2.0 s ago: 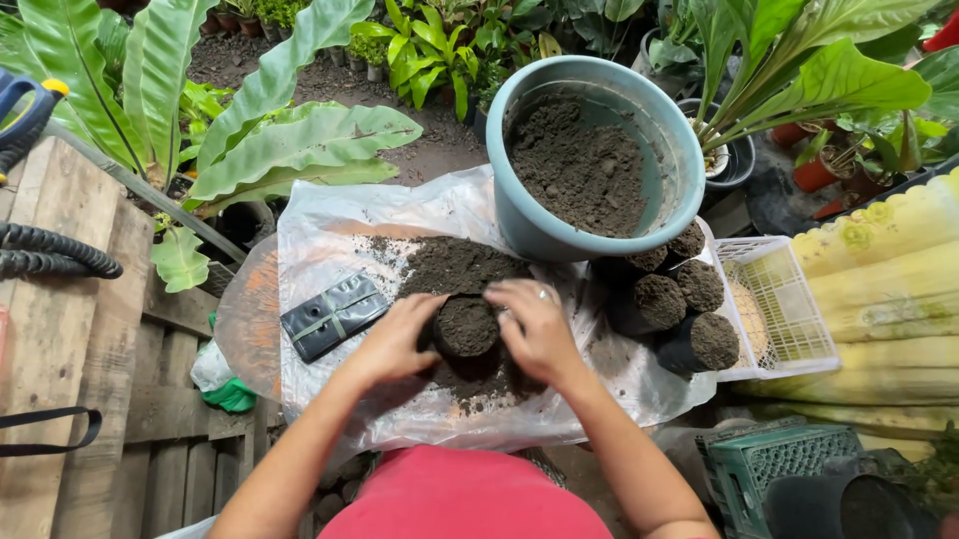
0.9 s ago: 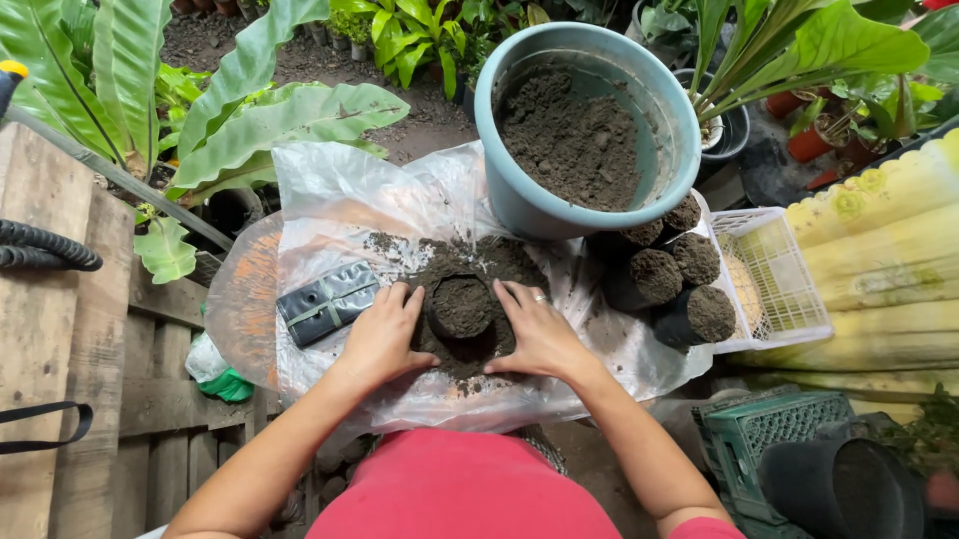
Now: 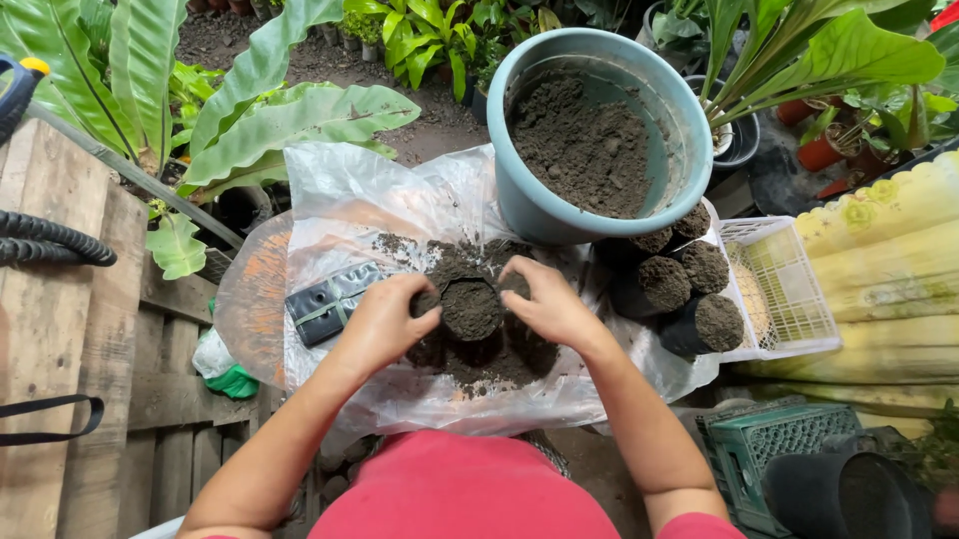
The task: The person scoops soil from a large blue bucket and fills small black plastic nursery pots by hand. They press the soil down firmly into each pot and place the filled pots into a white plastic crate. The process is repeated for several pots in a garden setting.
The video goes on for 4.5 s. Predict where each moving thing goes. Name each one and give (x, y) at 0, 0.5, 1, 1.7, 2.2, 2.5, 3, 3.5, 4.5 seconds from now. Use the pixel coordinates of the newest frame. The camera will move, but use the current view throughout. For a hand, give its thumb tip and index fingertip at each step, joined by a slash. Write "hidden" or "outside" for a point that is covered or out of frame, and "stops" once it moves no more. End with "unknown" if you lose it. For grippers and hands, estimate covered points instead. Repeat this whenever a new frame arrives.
left hand: (437, 312)/(430, 295) (431, 302)/(433, 285) (435, 338)/(449, 269) (471, 345)/(456, 268) (461, 346)/(444, 270) (472, 344)/(434, 269) (455, 344)/(425, 271) (451, 348)/(435, 271) (509, 211)/(512, 183)
right hand: (504, 296)/(506, 280) (485, 294)/(475, 276) (462, 332)/(446, 310) (499, 335)/(489, 274) (504, 320)/(492, 271) (495, 314)/(484, 266) (475, 325)/(479, 263) (476, 332)/(476, 279) (571, 154)/(577, 136)

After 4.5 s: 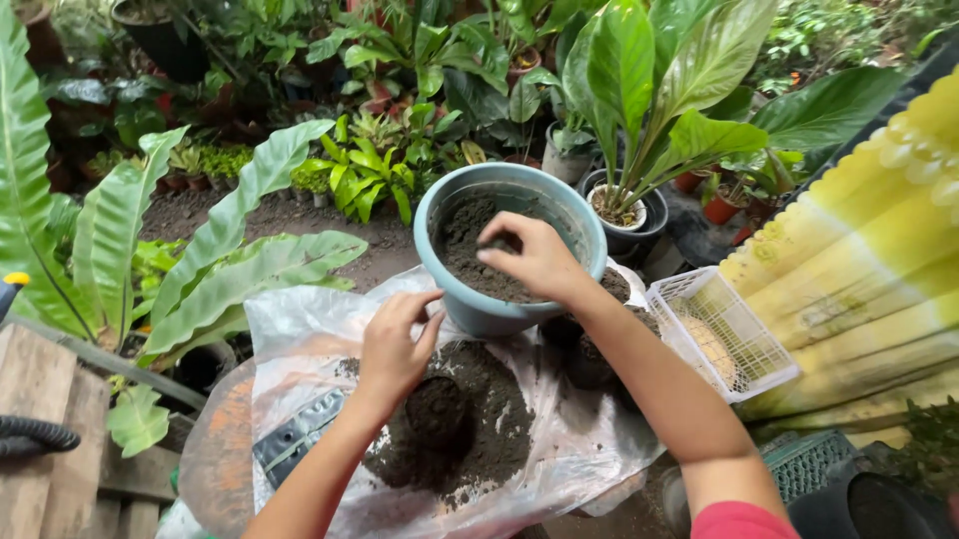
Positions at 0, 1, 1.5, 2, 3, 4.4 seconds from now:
left hand: (443, 317)/(440, 293) (501, 254)/(490, 213) (495, 256)/(488, 219) (394, 314)/(390, 283) (381, 392)/(405, 363) (438, 466)/(393, 381)
right hand: (483, 259)/(485, 244) (467, 283)/(456, 275) (478, 296)/(461, 293) (479, 239)/(477, 241) (432, 404)/(404, 383) (469, 424)/(454, 363)

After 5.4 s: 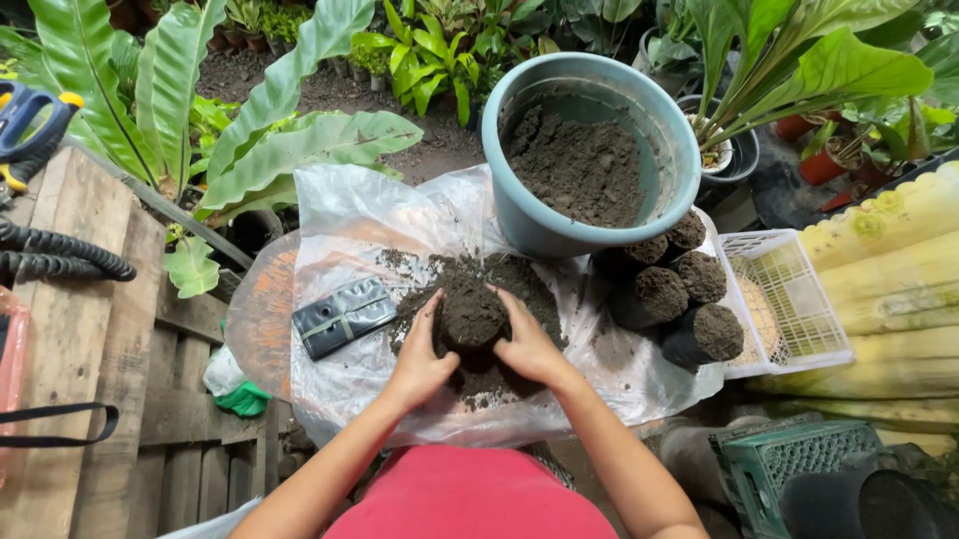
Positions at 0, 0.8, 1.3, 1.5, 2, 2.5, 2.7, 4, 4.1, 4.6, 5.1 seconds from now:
soil-filled black nursery bag: (472, 319) (472, 325) (473, 328) (483, 329) (656, 353) (670, 356) (667, 354) (659, 363) stops
left hand: (450, 353)/(439, 291) (469, 364)/(467, 294) (469, 365)/(459, 297) (479, 365)/(468, 299) (635, 385)/(641, 319) (649, 382)/(649, 326) (646, 383)/(645, 323) (408, 322)/(415, 285) (390, 320)/(377, 281) (373, 323)/(341, 278) (373, 333)/(330, 280)
right hand: (495, 339)/(492, 286) (479, 353)/(481, 298) (480, 363)/(494, 306) (486, 359)/(500, 294) (640, 375)/(681, 355) (656, 379)/(698, 365) (656, 380)/(696, 363) (422, 307)/(421, 292) (391, 301)/(386, 287) (373, 306)/(371, 302) (365, 312)/(359, 298)

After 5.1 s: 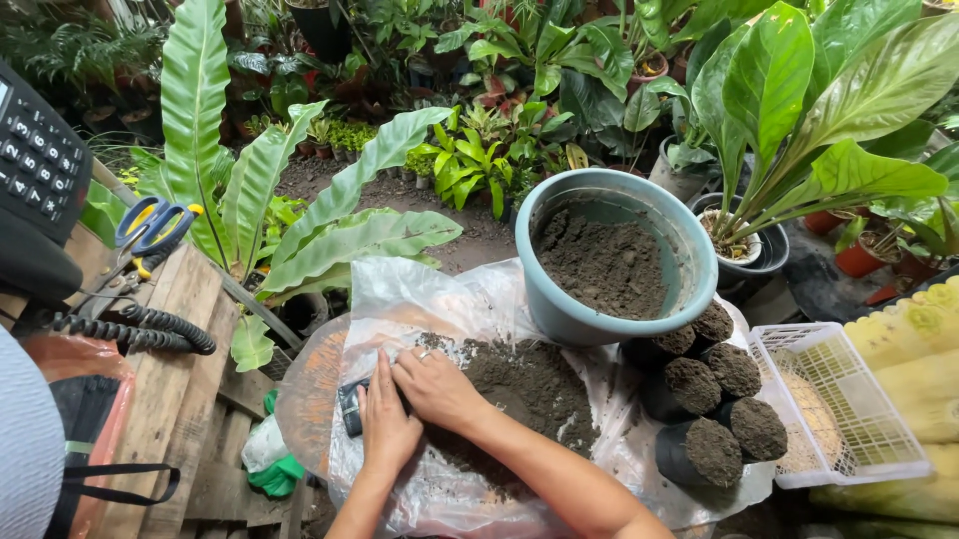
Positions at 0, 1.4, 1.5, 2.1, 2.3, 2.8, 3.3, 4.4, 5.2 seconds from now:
tied bundle of flat black nursery bags: (381, 398) (381, 395) (375, 391) (347, 405) stops
black plastic nursery bag: hidden (408, 371) (416, 364) (507, 362) (504, 368) (498, 361) (499, 345) (467, 337) (476, 356)
flat black nursery bag with holes: hidden hidden hidden (502, 358) (497, 363) (487, 356) (492, 343) (348, 314) (381, 352)
left hand: (413, 404)/(378, 352) (423, 403)/(367, 346) (419, 403)/(363, 346) (489, 366)/(481, 338) (493, 368)/(483, 341) (482, 362)/(485, 357) (483, 354)/(490, 346) (334, 312)/(336, 311) (435, 345)/(440, 343)
right hand: (408, 384)/(403, 370) (417, 355)/(420, 342) (436, 347)/(439, 335) (534, 349)/(540, 336) (535, 353)/(534, 340) (506, 374)/(513, 360) (497, 360)/(507, 348) (473, 334)/(477, 324) (521, 360)/(519, 345)

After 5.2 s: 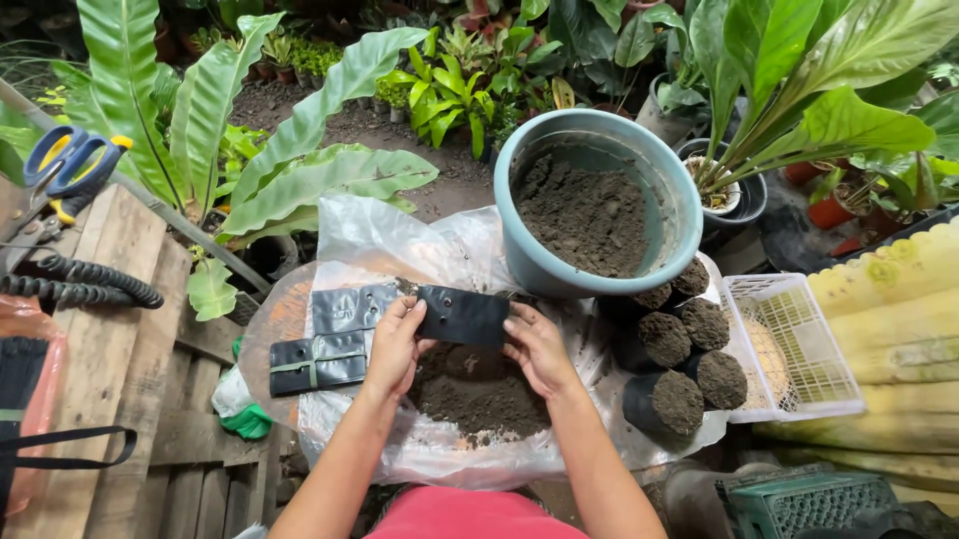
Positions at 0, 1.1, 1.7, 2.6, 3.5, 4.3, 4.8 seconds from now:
black plastic nursery bag: (463, 316) (490, 327) (502, 316) (514, 322) (491, 330) (502, 335) (501, 343)
left hand: (420, 304)/(426, 302) (484, 333)/(479, 322) (476, 338)/(492, 327) (479, 342)/(496, 316) (465, 351)/(478, 323) (472, 353)/(489, 327) (478, 344)/(487, 327)
right hand: (509, 321)/(507, 306) (486, 340)/(502, 324) (524, 321)/(514, 303) (493, 350)/(490, 341) (595, 194)/(584, 185) (546, 250)/(574, 226) (547, 259)/(558, 236)

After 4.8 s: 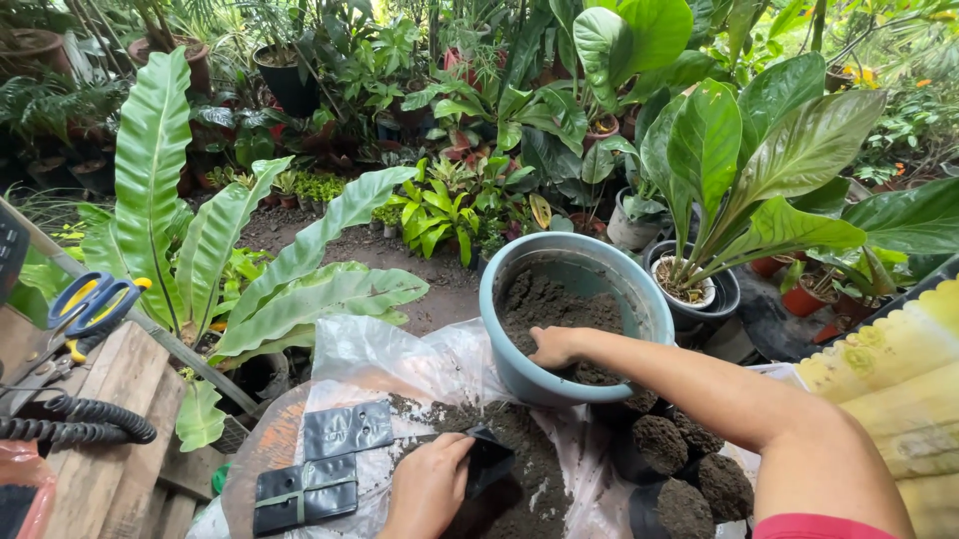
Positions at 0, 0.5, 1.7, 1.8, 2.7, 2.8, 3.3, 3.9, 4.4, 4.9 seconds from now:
black plastic nursery bag: (485, 460) (465, 448) (466, 466) (466, 468) (451, 464) (451, 464) (474, 454) (475, 455) (484, 460) (484, 460)
left hand: (462, 462)/(470, 443) (438, 452)/(449, 430) (450, 462)/(449, 425) (448, 464)/(445, 425) (430, 469)/(433, 436) (430, 469)/(437, 447) (446, 458)/(452, 444) (449, 455)/(456, 431) (458, 450)/(460, 445) (453, 450)/(462, 432)
right hand: (526, 362)/(535, 337) (533, 348)/(529, 330) (465, 444)/(458, 439) (463, 438)/(460, 439) (489, 409)/(471, 406) (523, 309)/(502, 302) (505, 322)/(537, 313) (505, 354)/(525, 330) (511, 367)/(527, 331) (521, 300)/(523, 299)

